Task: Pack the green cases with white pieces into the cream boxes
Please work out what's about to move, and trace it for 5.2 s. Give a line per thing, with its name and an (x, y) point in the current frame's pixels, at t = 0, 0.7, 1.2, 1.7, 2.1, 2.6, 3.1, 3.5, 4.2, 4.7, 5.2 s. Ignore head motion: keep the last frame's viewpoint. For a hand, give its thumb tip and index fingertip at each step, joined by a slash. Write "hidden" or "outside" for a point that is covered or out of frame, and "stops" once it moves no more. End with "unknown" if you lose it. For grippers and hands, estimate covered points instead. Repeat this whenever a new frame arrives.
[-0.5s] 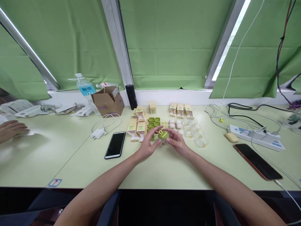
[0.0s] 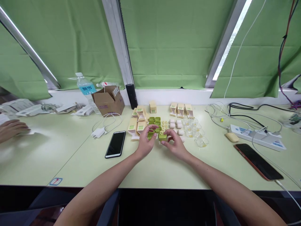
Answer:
green case lid with white piece: (163, 136) (160, 142) stops
clear plastic case base: (163, 141) (161, 147) stops
cream cardboard box: (173, 109) (173, 109) (173, 109) (173, 107) (173, 105) (150, 115) (153, 121) (161, 126) (163, 128) (166, 124) (164, 129)
left hand: (157, 133)/(157, 127) (154, 133)/(157, 130) (155, 133)/(157, 130) (154, 133)/(158, 131) (154, 132)/(157, 129) (147, 125)/(145, 118) (153, 128)/(148, 120) (158, 134)/(162, 129) (162, 138)/(163, 130) (164, 146)/(165, 127) (162, 140)/(162, 128)
right hand: (161, 141)/(164, 136) (163, 148)/(166, 145) (176, 120)/(173, 119) (174, 118)/(172, 117) (176, 109)/(172, 107) (168, 139)/(160, 131) (170, 139)/(166, 133) (168, 139)/(164, 130) (168, 138)/(165, 130) (172, 134)/(168, 127) (169, 137)/(166, 129)

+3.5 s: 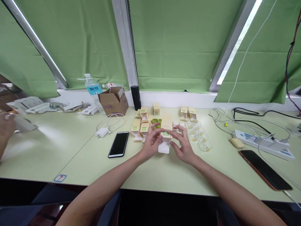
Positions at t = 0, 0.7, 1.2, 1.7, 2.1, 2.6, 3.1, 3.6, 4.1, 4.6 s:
green case lid with white piece: (164, 145) (164, 145) (164, 145) (164, 145) (164, 145) (164, 145) (164, 145) (164, 145) (164, 145) (182, 127)
clear plastic case base: (164, 150) (164, 150) (164, 150) (164, 150) (164, 150) (164, 150) (164, 150) (164, 150) (163, 150) (178, 130)
cream cardboard box: (166, 128) (167, 130) (171, 127) (168, 131) (166, 133) (167, 133) (168, 131) (165, 126) (155, 126) (159, 133)
left hand: (162, 136)/(165, 132) (165, 140)/(166, 132) (167, 148)/(168, 129) (165, 142)/(166, 130) (164, 140)/(164, 133) (165, 140)/(165, 133) (165, 140)/(165, 137) (166, 141)/(158, 132) (157, 131)/(147, 120) unknown
right hand: (171, 141)/(167, 132) (172, 140)/(169, 133) (175, 137)/(172, 130) (172, 140)/(170, 131) (169, 144)/(168, 133) (169, 143)/(168, 133) (170, 142)/(168, 135) (168, 148)/(163, 138) (164, 149)/(161, 140) (182, 129)/(185, 122)

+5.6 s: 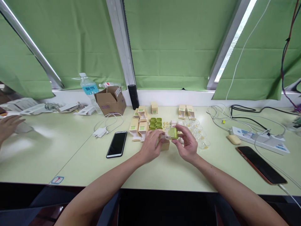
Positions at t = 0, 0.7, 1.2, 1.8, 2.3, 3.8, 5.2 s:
green case lid with white piece: (173, 133) (169, 137) (166, 140) (165, 142) (165, 143) hidden hidden
left hand: (162, 139)/(165, 136) (158, 142)/(166, 132) (160, 143)/(167, 131) (159, 143)/(167, 131) (161, 138)/(165, 129) (161, 144)/(161, 145) (154, 139)/(160, 138)
right hand: (173, 139)/(177, 127) (170, 142)/(170, 136) (170, 140)/(166, 141) (167, 139)/(165, 140) (168, 138)/(170, 134) (170, 144)/(169, 147) (174, 139)/(174, 143)

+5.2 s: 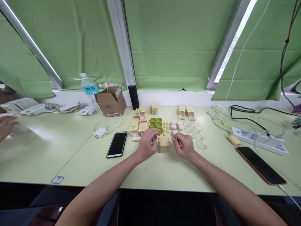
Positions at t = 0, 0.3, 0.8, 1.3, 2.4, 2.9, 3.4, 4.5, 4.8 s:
cream cardboard box: (164, 144) (163, 145) (164, 146) (164, 140) (161, 110) (160, 107) hidden (160, 106) (160, 106)
left hand: (154, 139)/(160, 138) (155, 140)/(161, 137) (161, 144)/(166, 137) (163, 142)/(168, 133) (166, 117)/(168, 112) (168, 116)/(164, 109) unknown
right hand: (174, 139)/(174, 144) (170, 145)/(169, 148) (171, 144)/(171, 146) (167, 160)/(166, 160) (162, 160)/(162, 159) (162, 161)/(161, 160) (161, 162)/(161, 161) (162, 158)/(167, 160) (163, 157)/(167, 160)

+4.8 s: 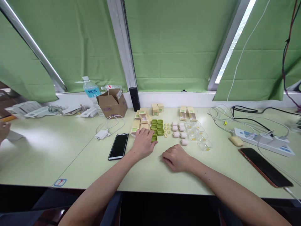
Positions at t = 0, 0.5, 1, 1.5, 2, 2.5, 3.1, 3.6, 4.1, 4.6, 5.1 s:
green case lid: (154, 138) (155, 137) (156, 132) (158, 133) (161, 136) (165, 141) (166, 143) (165, 144) (164, 139) (168, 137) (165, 139)
small pale yellow ring pin: (168, 136) hidden hidden hidden (170, 138) (167, 141) hidden hidden (164, 140) (172, 137) (161, 141)
left hand: (156, 141)/(154, 135) (156, 142)/(155, 136) (155, 138)/(156, 128) (156, 138)/(158, 129) (160, 141)/(162, 132) (163, 145)/(165, 136) (164, 147)/(166, 138) (164, 148)/(166, 141) (163, 144)/(161, 136) (162, 139)/(161, 140) (165, 140)/(162, 142)
right hand: (165, 159)/(169, 161) (168, 146)/(167, 146) (164, 145)/(163, 137) (166, 144)/(166, 141) (173, 139)/(171, 139) (170, 141)/(167, 141) (170, 141)/(167, 143) (169, 142)/(166, 145) (168, 146)/(168, 138) (169, 141)/(173, 136) (167, 144)/(172, 135)

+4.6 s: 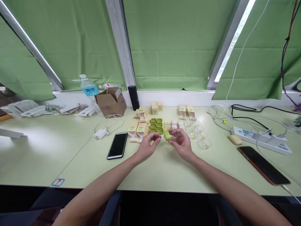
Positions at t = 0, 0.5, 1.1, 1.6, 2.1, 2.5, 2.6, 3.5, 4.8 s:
green case lid: (167, 136) (164, 138) (165, 138) (164, 140) (164, 140) (163, 140) (163, 140) (158, 135) (162, 137)
small pale yellow ring pin: (171, 136) (160, 140) (165, 138) (164, 140) (164, 140) (164, 140) (164, 140) (158, 135) hidden
white cylindrical piece: hidden hidden hidden hidden hidden hidden hidden (184, 140) (168, 137)
left hand: (161, 138)/(160, 138) (164, 139)/(161, 141) (162, 144)/(161, 131) (163, 144)/(163, 135) (163, 144)/(163, 135) (163, 144)/(163, 135) (163, 144)/(163, 135) (160, 140)/(156, 132) (162, 142)/(163, 133)
right hand: (168, 140)/(173, 135) (166, 143)/(171, 133) (169, 142)/(166, 139) (169, 143)/(162, 140) (168, 143)/(163, 140) (168, 143)/(163, 141) (168, 143)/(163, 141) (185, 135)/(185, 134) (170, 137)/(168, 135)

